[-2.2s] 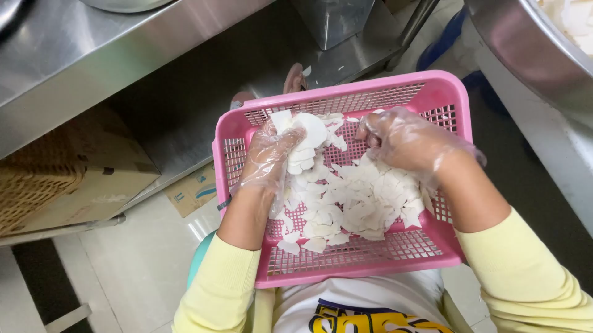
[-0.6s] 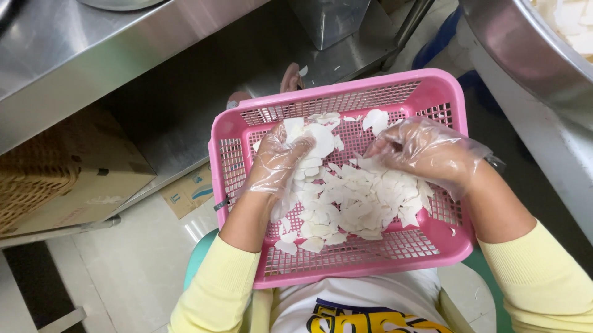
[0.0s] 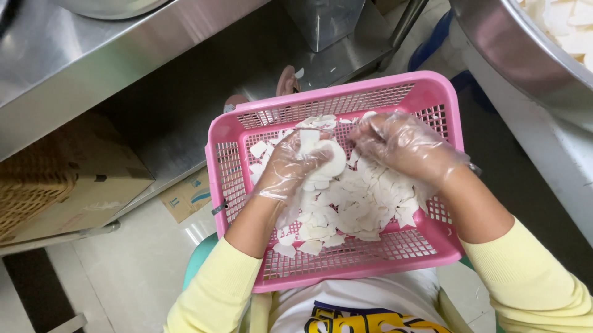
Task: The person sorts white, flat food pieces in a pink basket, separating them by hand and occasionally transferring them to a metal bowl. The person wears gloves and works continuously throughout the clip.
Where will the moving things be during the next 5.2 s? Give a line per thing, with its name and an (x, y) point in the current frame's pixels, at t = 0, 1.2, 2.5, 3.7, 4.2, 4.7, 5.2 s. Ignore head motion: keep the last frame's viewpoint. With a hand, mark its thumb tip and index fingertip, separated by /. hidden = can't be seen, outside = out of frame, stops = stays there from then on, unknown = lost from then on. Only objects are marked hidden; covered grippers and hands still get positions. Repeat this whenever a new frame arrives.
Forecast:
thick stack of white slices: (325, 160) (311, 155) (264, 130) (266, 132) (265, 131) (270, 131) (277, 134)
round white slice: (369, 118) (340, 148) hidden hidden hidden hidden hidden
left hand: (340, 155)/(332, 136) (317, 138)/(317, 123) (261, 120)/(250, 102) (263, 121)/(253, 103) (262, 121)/(253, 103) (269, 118)/(258, 100) (275, 122)/(266, 103)
right hand: (360, 148)/(353, 145) (350, 136)/(341, 132) (307, 171)/(293, 146) (326, 181)/(297, 175) (300, 141)/(295, 131) (297, 147)/(303, 137) (322, 201)/(325, 186)

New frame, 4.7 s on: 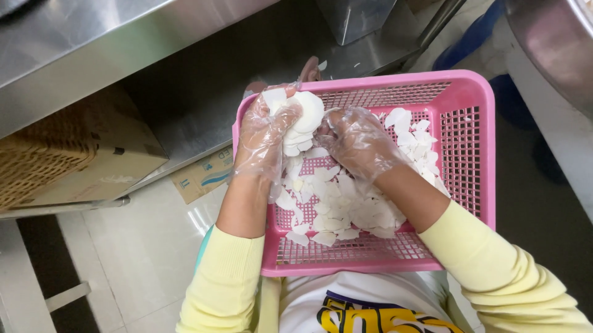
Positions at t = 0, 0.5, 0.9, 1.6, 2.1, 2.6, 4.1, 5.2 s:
thick stack of white slices: (302, 120) (309, 124) (328, 143) (339, 154) (342, 152) (345, 153) (343, 155) (349, 165)
left hand: (304, 107)/(294, 88) (310, 112)/(301, 92) (329, 137)/(330, 114) (322, 122)/(345, 127) (330, 121)/(342, 125) (331, 123)/(352, 130) (335, 126)/(352, 131) (348, 138)/(349, 134)
right hand: (323, 140)/(329, 131) (343, 197)/(347, 182) (367, 162)/(352, 144) (403, 134)/(403, 119) (392, 147)/(394, 123) (393, 161)/(401, 133) (407, 149)/(406, 143) (367, 156)/(368, 128)

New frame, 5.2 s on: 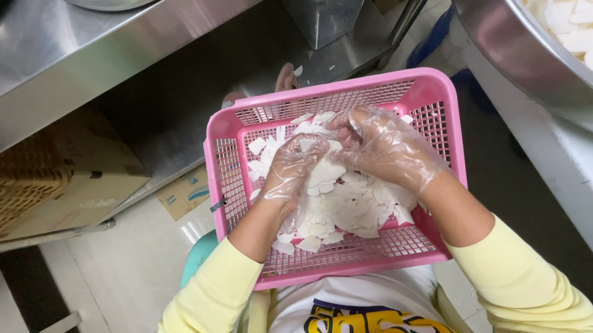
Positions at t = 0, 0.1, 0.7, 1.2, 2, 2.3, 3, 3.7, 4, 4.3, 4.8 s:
thick stack of white slices: (323, 168) (322, 169) (308, 154) (307, 155) (311, 157) (328, 171) (295, 152) (290, 149) (295, 149) (296, 150) (280, 140)
small white slice: hidden hidden hidden (349, 170) (351, 156) hidden hidden hidden hidden hidden hidden
left hand: (320, 142)/(321, 138) (321, 141)/(321, 137) (296, 134)/(295, 127) (296, 135)/(296, 126) (304, 138)/(304, 129) (324, 138)/(323, 134) (294, 134)/(291, 117) (285, 134)/(283, 118) (290, 135)/(288, 116) (291, 136)/(290, 118) (275, 122)/(269, 108)
right hand: (336, 159)/(335, 132) (330, 162)/(333, 136) (350, 161)/(349, 150) (348, 182)/(352, 158) (351, 157)/(347, 158) (345, 161)/(340, 146) (360, 177)/(354, 172) (353, 164)/(335, 166) (361, 186)/(350, 182) (348, 169)/(332, 164) (349, 208)/(345, 204)

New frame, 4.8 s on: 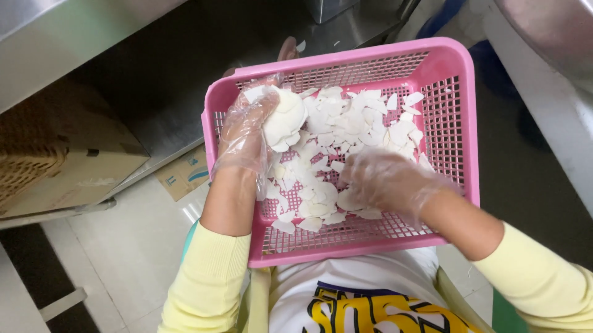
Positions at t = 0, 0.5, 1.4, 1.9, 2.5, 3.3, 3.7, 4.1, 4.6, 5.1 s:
thick stack of white slices: (284, 117) (289, 120) (310, 139) (319, 144) (334, 145) hidden hidden hidden hidden hidden
angular white slice: hidden hidden (359, 140) (359, 141) (349, 130) hidden hidden hidden hidden hidden
left hand: (279, 97)/(273, 82) (284, 98)/(280, 84) (306, 119)/(307, 104) (318, 124)/(320, 112) (347, 135)/(339, 120) outside unknown
right hand: (354, 191)/(350, 186) (344, 194)/(342, 197) (367, 146)/(357, 130) (361, 137)/(355, 132) (352, 149)/(356, 105) (398, 168)/(378, 152) (394, 168)/(385, 151) (407, 154)/(386, 142) (434, 131)/(431, 105) (428, 138)/(419, 112)

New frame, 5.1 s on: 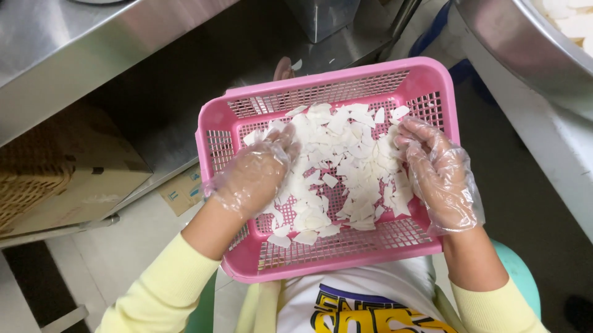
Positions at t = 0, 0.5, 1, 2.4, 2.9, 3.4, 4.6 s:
small bunch of white slices: hidden hidden hidden hidden hidden (384, 133) (348, 128)
left hand: (278, 163)/(296, 142) (316, 137)/(333, 123) (294, 142)/(297, 129) (306, 144)/(311, 117) (317, 146)/(309, 119) (318, 135)/(326, 121) (346, 122)/(349, 114)
right hand: (414, 149)/(405, 124) (365, 145)/(356, 132) (357, 140)/(356, 129) (373, 156)/(369, 150) (379, 147)/(377, 139) (390, 141)/(378, 121) (357, 128)/(352, 110)

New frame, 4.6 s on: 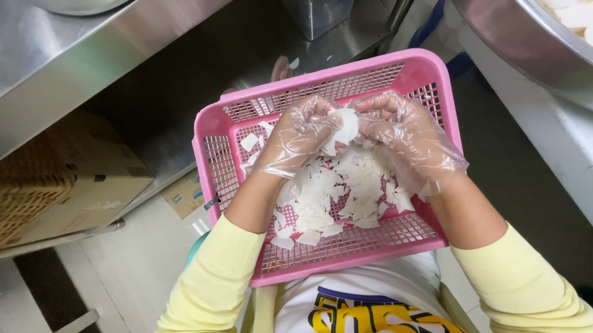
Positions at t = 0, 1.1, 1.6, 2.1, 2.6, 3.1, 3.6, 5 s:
small bunch of white slices: (341, 129) (287, 116) (284, 117) (329, 137) (305, 126) (267, 133) (244, 145) (228, 137)
curved white slice: hidden hidden (381, 147) (362, 135) hidden hidden hidden hidden
left hand: (340, 123)/(342, 114) (304, 107)/(281, 61) (302, 108)/(287, 74) (342, 141)/(341, 121) (315, 128)/(308, 111) (285, 134)/(279, 108) (253, 151)/(251, 128) (238, 138)/(234, 120)
right hand: (350, 128)/(344, 110) (377, 175)/(389, 139) (378, 143)/(372, 134) (363, 130)/(363, 134) (370, 196)/(362, 179) (332, 182)/(314, 171) (312, 202)/(303, 199) (312, 179)/(309, 172)

